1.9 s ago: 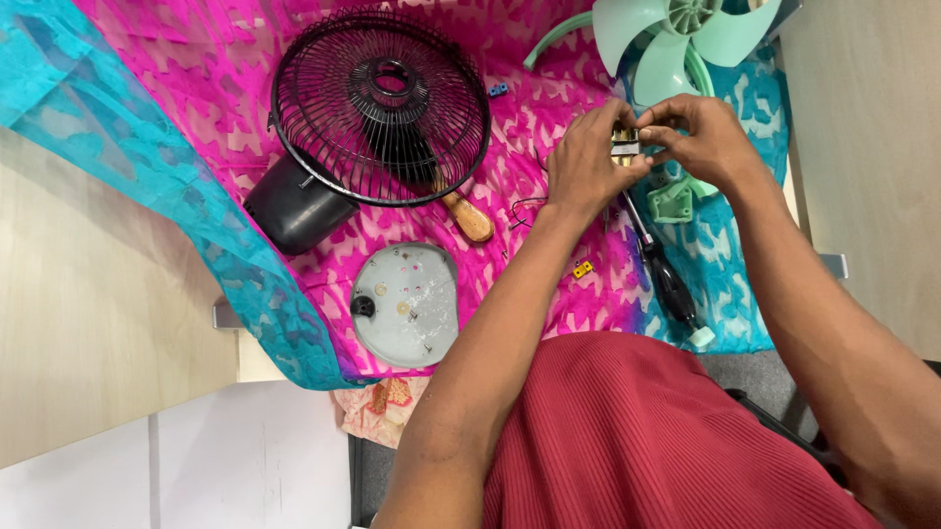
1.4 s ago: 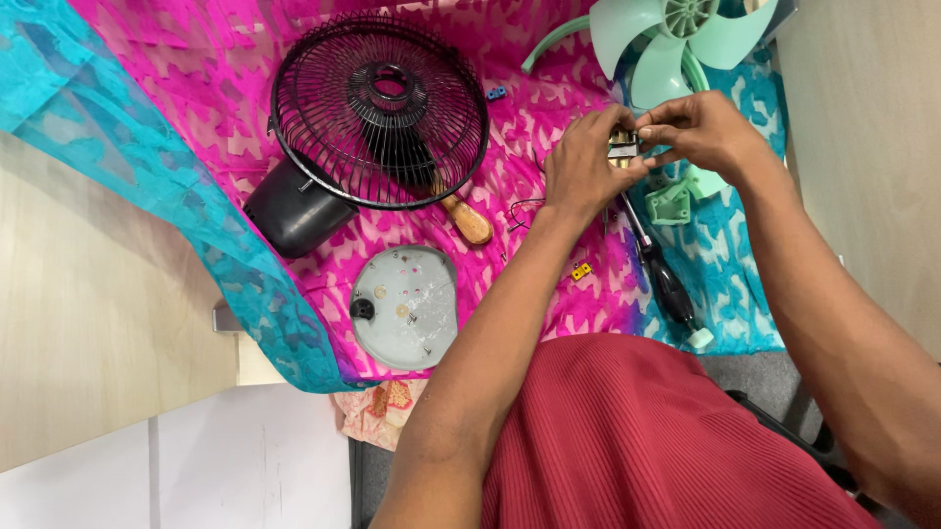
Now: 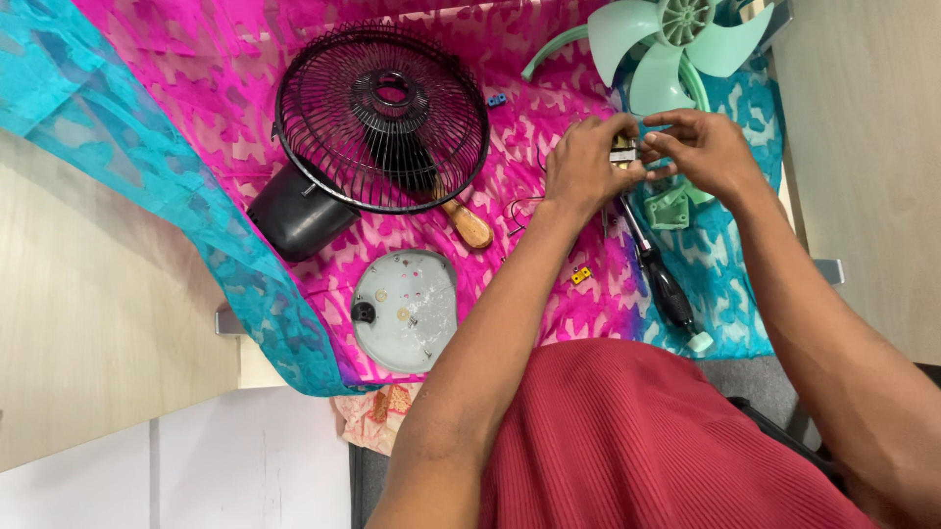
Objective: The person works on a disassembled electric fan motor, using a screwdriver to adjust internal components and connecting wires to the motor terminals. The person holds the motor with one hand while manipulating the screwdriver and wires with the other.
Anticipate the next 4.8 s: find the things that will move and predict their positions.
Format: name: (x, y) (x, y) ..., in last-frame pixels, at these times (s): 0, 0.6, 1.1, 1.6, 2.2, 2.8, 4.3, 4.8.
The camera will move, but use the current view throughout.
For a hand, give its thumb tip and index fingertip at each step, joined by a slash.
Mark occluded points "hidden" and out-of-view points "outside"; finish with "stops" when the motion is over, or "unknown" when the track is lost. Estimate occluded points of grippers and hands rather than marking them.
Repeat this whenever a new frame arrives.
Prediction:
black-handled screwdriver: (654, 269) (654, 269) (654, 269) (663, 248) (677, 232) (670, 235) (696, 204) (696, 199)
left hand: (639, 167)/(630, 131) (637, 154)/(625, 125) (640, 153)/(625, 123) (630, 147)/(615, 121) (630, 140)/(616, 127) (634, 137)/(619, 124) (632, 124)/(610, 120) (653, 166)/(598, 121)
right hand: (654, 138)/(647, 124) (711, 213)/(725, 208) (696, 235)/(706, 223) (652, 255)/(678, 248) (673, 243)/(680, 242) (661, 246)/(669, 242) (684, 228)/(691, 218) (690, 221)/(706, 200)

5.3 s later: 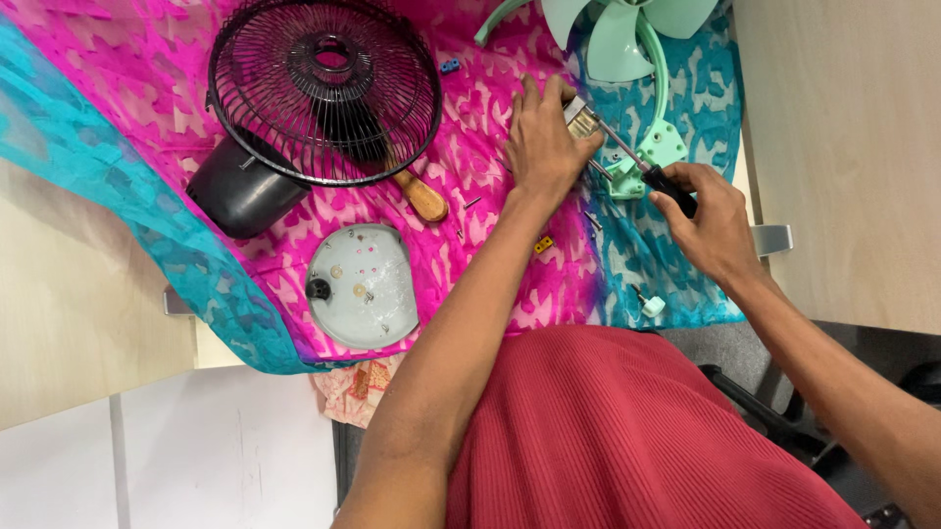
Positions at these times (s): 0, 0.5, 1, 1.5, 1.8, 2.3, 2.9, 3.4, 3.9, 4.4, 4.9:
black-handled screwdriver: (648, 172) (649, 171) (661, 170) (668, 161) (670, 157) (663, 164) (661, 155) (658, 163) (655, 159) (672, 138) (671, 135)
right hand: (653, 195)/(665, 173) (658, 186)/(662, 176) (666, 190)/(678, 176) (680, 186)/(691, 165) (697, 151)/(687, 177) (677, 204)/(688, 170) (714, 147)/(696, 161) (683, 207)/(700, 175) (696, 183)/(706, 174) (733, 151)/(739, 145) (756, 148)/(738, 169)

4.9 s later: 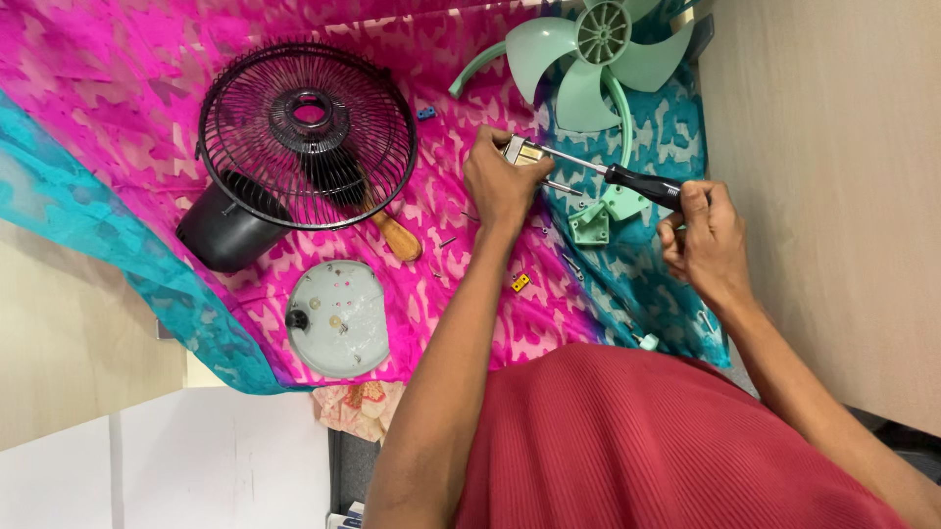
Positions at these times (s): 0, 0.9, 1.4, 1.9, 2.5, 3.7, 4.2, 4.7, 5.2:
black-handled screwdriver: (616, 175) (620, 161) (623, 156) (615, 170) (614, 167) (615, 160) (612, 154) (607, 161) (608, 162)
left hand: (548, 161)/(508, 140) (548, 159)/(508, 139) (547, 161)/(507, 140) (547, 160)/(504, 137) (546, 158)/(502, 135) (547, 153)/(506, 135) (546, 151)/(499, 119) (547, 167)/(504, 118) (545, 169)/(491, 134)
right hand: (692, 189)/(681, 206) (685, 185)/(686, 150) (701, 140)/(692, 153) (683, 168)/(671, 178) (674, 176)/(690, 165) (681, 149)/(672, 166) (668, 160)/(666, 151) (667, 155)/(654, 165) (667, 155)/(649, 166)

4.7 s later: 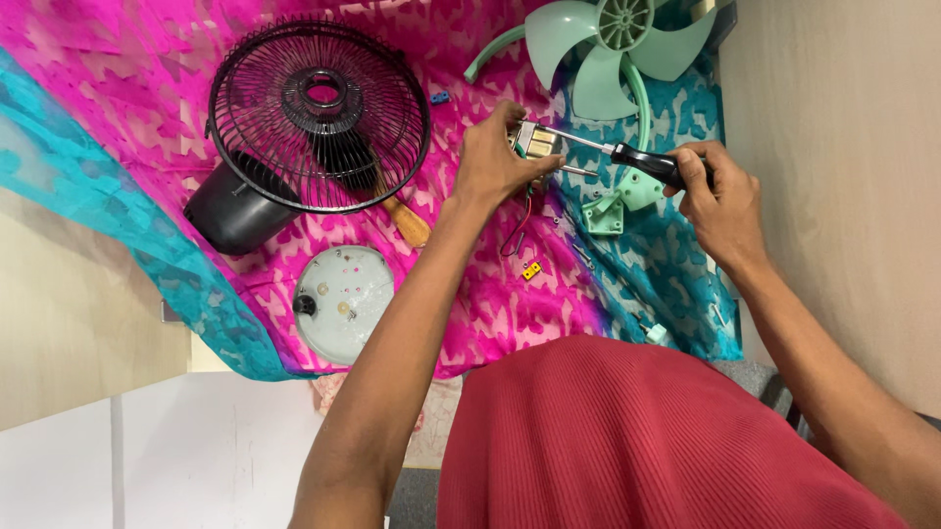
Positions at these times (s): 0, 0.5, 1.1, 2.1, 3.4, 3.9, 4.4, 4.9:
black-handled screwdriver: (622, 154) (623, 156) (621, 154) (627, 133) (621, 140) (618, 151) stops
left hand: (561, 160)/(520, 110) (559, 161)/(506, 125) (565, 156)/(525, 108) (559, 156)/(514, 132) (557, 159)/(512, 104) (554, 155)/(513, 125) (555, 150)/(520, 109) (555, 153)/(518, 115)
right hand: (683, 149)/(670, 160) (684, 149)/(665, 161) (682, 148)/(664, 160) (694, 130)/(698, 119) (701, 120)/(695, 137) (659, 147)/(659, 170) (655, 173)/(655, 143) (657, 178)/(650, 147)

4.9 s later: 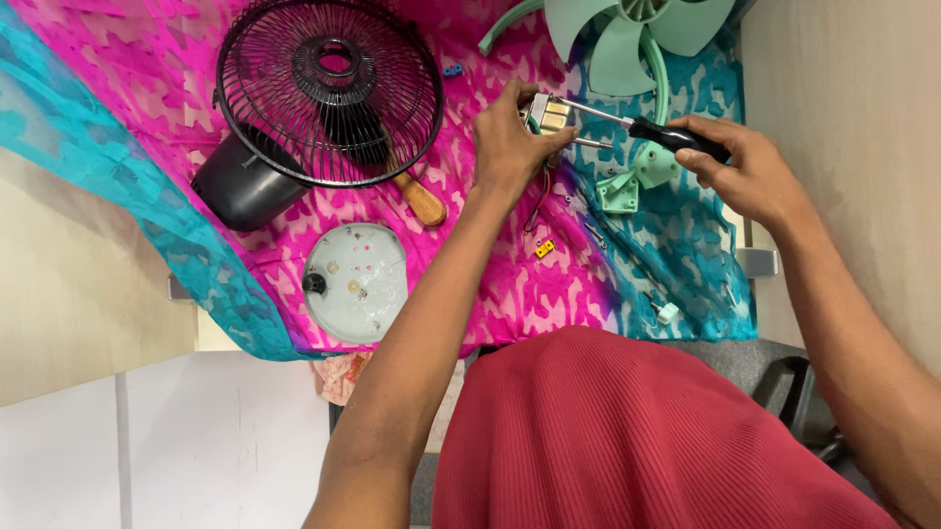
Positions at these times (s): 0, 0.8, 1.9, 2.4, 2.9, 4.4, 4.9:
black-handled screwdriver: (641, 128) (639, 126) (640, 125) (641, 121) (642, 111) stops
left hand: (571, 131)/(533, 91) (567, 133)/(532, 91) (569, 133)/(534, 88) (572, 130)/(532, 89) (573, 129)/(524, 62) (575, 126)/(537, 76) (571, 127)/(535, 81)
right hand: (676, 158)/(669, 126) (670, 159)/(670, 121) (715, 118)/(709, 122) (726, 104)/(708, 125) (730, 88)/(714, 129) (717, 110)/(718, 100) (731, 90)/(711, 138)

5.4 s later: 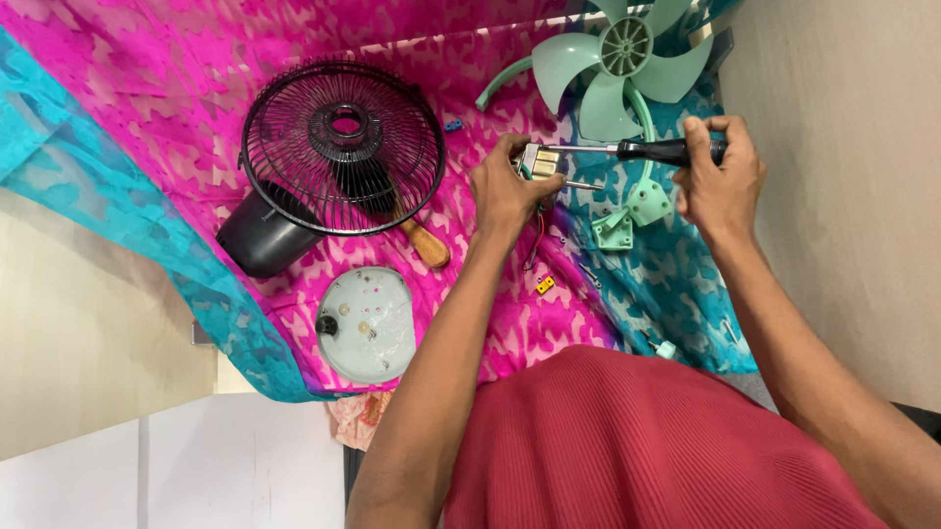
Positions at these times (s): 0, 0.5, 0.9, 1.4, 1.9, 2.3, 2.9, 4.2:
black-handled screwdriver: (628, 150) (629, 158) (632, 159) (621, 153) (622, 160) (619, 168) (606, 160) (608, 156)
right hand: (695, 139)/(689, 147) (693, 169)/(691, 139) (699, 153)/(682, 165) (691, 148)/(683, 157) (681, 160)/(699, 146) (663, 173)/(654, 167) (665, 171)/(670, 152) (663, 154)/(657, 151)

